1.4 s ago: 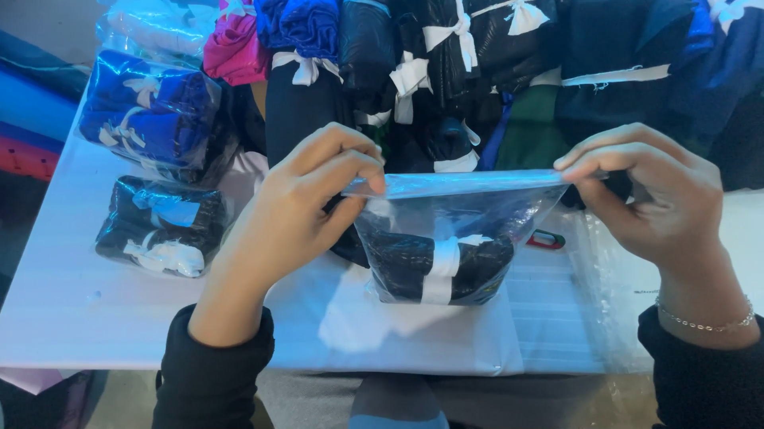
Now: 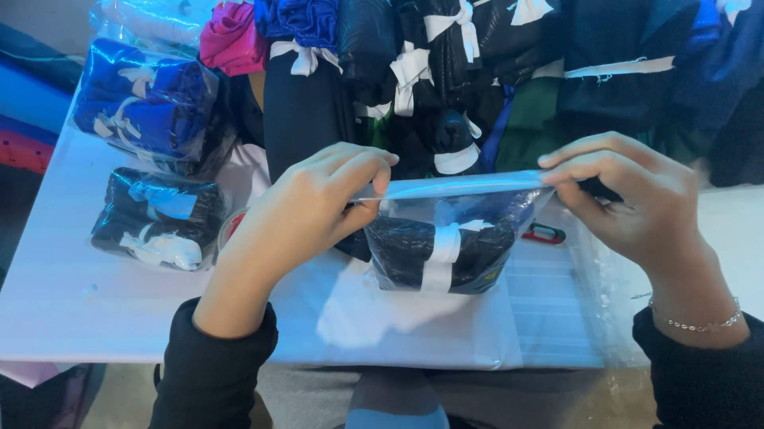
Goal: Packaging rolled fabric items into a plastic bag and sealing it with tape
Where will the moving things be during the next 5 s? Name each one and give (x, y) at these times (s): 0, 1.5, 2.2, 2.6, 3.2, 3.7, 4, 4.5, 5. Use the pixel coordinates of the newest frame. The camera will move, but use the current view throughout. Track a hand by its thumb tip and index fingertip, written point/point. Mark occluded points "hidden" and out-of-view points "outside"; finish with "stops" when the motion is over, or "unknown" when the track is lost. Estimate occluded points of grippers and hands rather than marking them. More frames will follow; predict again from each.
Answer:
left hand: (371, 192)/(370, 198) (378, 211)/(390, 223) (374, 206)/(394, 212) (374, 211)/(398, 208) (375, 209)/(395, 217) (369, 225)/(400, 227) (378, 208)/(394, 206) (360, 212)/(399, 208) (365, 211)/(391, 209)
right hand: (552, 181)/(555, 181) (533, 227)/(523, 214) (535, 219)/(533, 211) (535, 218)/(523, 206) (522, 233)/(524, 219) (523, 245)/(511, 215) (526, 219)/(532, 194) (533, 214)/(532, 200) (519, 219)/(516, 216)

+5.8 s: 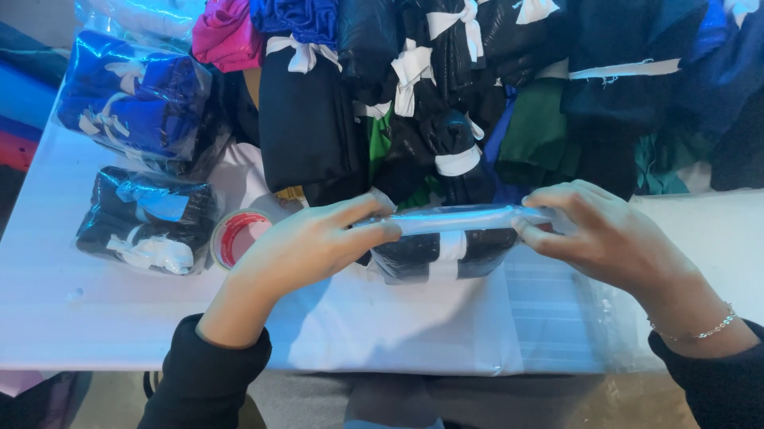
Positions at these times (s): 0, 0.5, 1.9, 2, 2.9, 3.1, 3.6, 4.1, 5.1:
clear plastic bag of black fabric rolls with white bands: (445, 244) (448, 248) (449, 246) (450, 244) (448, 282) (440, 260) (441, 263) (441, 270) (452, 285)
left hand: (363, 232)/(391, 231) (364, 239)/(391, 239) (371, 220)/(382, 226) (372, 211)/(383, 223) (376, 249)/(396, 239) (370, 232)/(399, 222) (377, 265)/(403, 263) (409, 336)/(414, 300) (448, 345)/(493, 255)
right hand: (543, 220)/(524, 226) (529, 225)/(531, 240) (524, 233)/(524, 215) (519, 234)/(520, 212) (526, 243)/(507, 233) (503, 213)/(508, 214) (509, 214)/(492, 226) (500, 214)/(491, 233) (505, 226)/(490, 229)

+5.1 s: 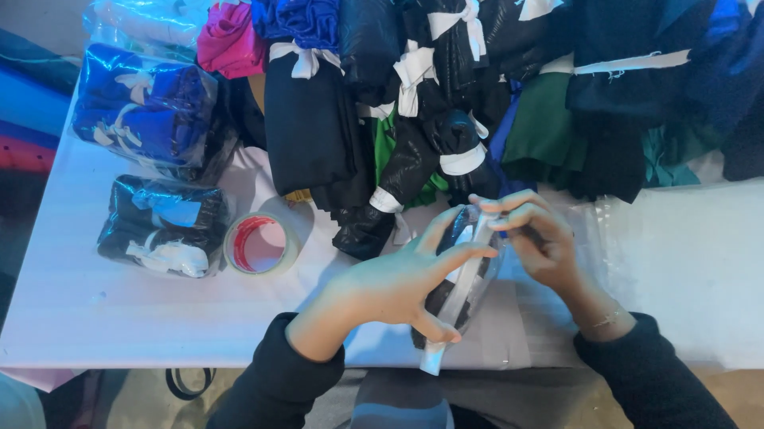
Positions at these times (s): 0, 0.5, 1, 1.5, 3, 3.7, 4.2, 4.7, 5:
clear plastic bag of black fabric rolls with white bands: (456, 284) (447, 301) (451, 306) (446, 308) (447, 297) (466, 284) stops
clear tape roll with red core: (261, 242) (251, 245) (294, 266) (292, 275) (301, 263) stops
small strip of clear tape: hidden hidden hidden hidden (340, 253) (488, 280) (494, 294) (481, 294) (481, 291)
left hand: (453, 342)/(496, 254) (462, 337)/(474, 267) (466, 341)/(457, 284) (459, 342)/(465, 271) (465, 342)/(469, 266) (468, 347)/(492, 247) (465, 349)/(492, 244) (467, 349)/(497, 257) (469, 349)/(473, 284)
right hand: (508, 224)/(493, 228) (301, 247)/(291, 253) (327, 269)/(343, 277) (279, 284)/(283, 290) (352, 247)/(353, 250) (523, 282)/(506, 281) (524, 297)/(518, 300) (510, 294)/(500, 300) (512, 292)/(502, 297)

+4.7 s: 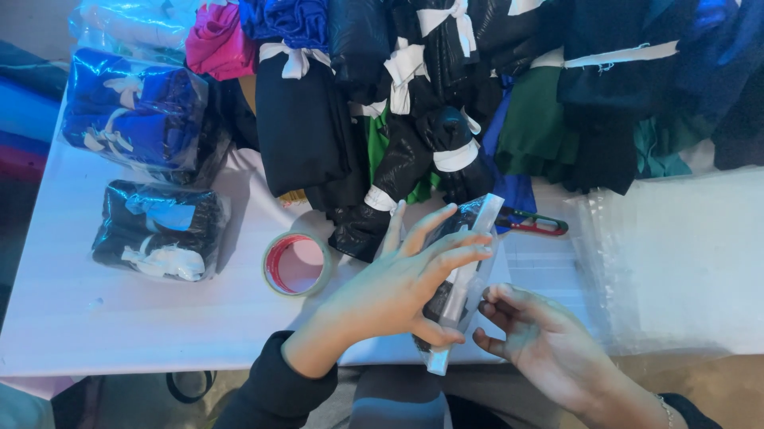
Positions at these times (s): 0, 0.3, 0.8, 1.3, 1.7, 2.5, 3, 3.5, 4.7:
clear plastic bag of black fabric rolls with white bands: (457, 281) (456, 281) (455, 279) (454, 279) (455, 279) (447, 278) (436, 283) (435, 279) (444, 262)
left hand: (462, 343)/(489, 251) (464, 343)/(467, 279) (465, 341)/(461, 281) (463, 340)/(448, 281) (464, 339)/(452, 278) (423, 268)/(432, 203) (426, 283)/(418, 217) (418, 279)/(418, 212) (406, 273)/(407, 211)
right hand: (504, 287)/(495, 294) (506, 286)/(496, 291) (504, 284)/(496, 289) (505, 286)/(495, 287) (490, 282)/(495, 288) (481, 271)/(485, 210) (467, 264)/(460, 206) (489, 264)/(479, 199) (464, 198)/(423, 201)

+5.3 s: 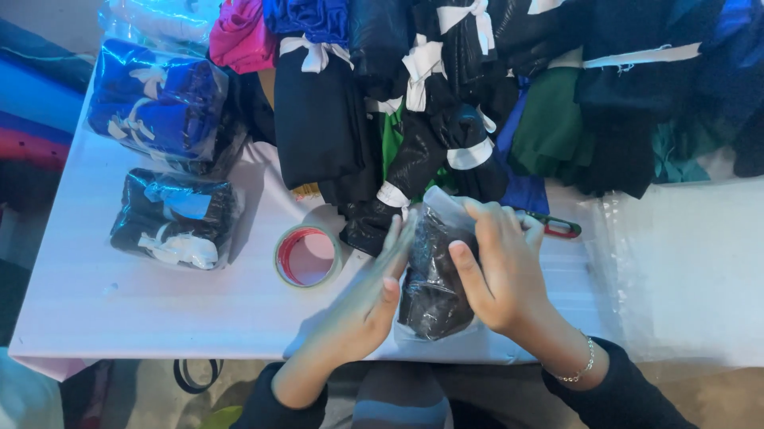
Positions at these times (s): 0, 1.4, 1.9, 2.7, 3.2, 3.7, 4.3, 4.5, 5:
clear tape roll with red core: (308, 255) (440, 128) (423, 138) (422, 150) stops
left hand: (399, 280)/(424, 218) (415, 173)/(411, 156) (416, 191)/(420, 174) (424, 197)/(431, 183) (426, 199)/(430, 183) (422, 194)/(429, 183) (426, 198)/(430, 183) stops
right hand: (459, 243)/(458, 207) (469, 195)/(477, 85) (418, 189)/(433, 128) (445, 168)/(439, 137) (434, 180)/(449, 143) (435, 178)/(443, 147) (434, 180)/(450, 152) (435, 186)/(446, 146) (440, 182)/(448, 149)

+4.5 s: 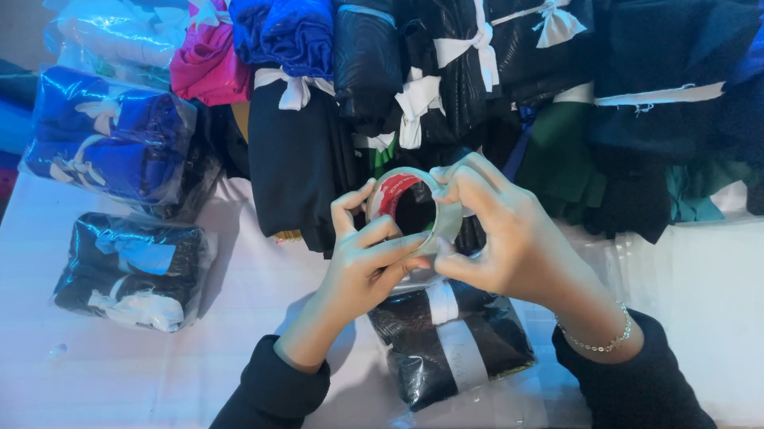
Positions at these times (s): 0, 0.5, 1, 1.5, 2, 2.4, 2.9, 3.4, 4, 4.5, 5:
clear tape roll with red core: (414, 213) (416, 215) (417, 216) (416, 217) (415, 216) (415, 215) (420, 214) (419, 225) (428, 247) (431, 239) (431, 240)
left hand: (423, 258)/(429, 240) (426, 259)/(431, 243) (424, 253)/(431, 242) (429, 260)/(429, 246) (427, 259)/(429, 243) (426, 259)/(428, 239) (419, 263)/(422, 240) (408, 251)/(410, 212) (421, 274)/(420, 223) (442, 285)/(448, 243) (445, 277)/(455, 244)
right hand: (434, 252)/(448, 207) (440, 246)/(450, 210) (443, 245)/(454, 221) (453, 221)/(458, 218) (442, 241)/(444, 213) (437, 250)/(439, 207) (455, 235)/(434, 196) (457, 256)/(455, 195) (451, 285)/(465, 226) (454, 278)/(467, 230) (457, 273)/(463, 232)

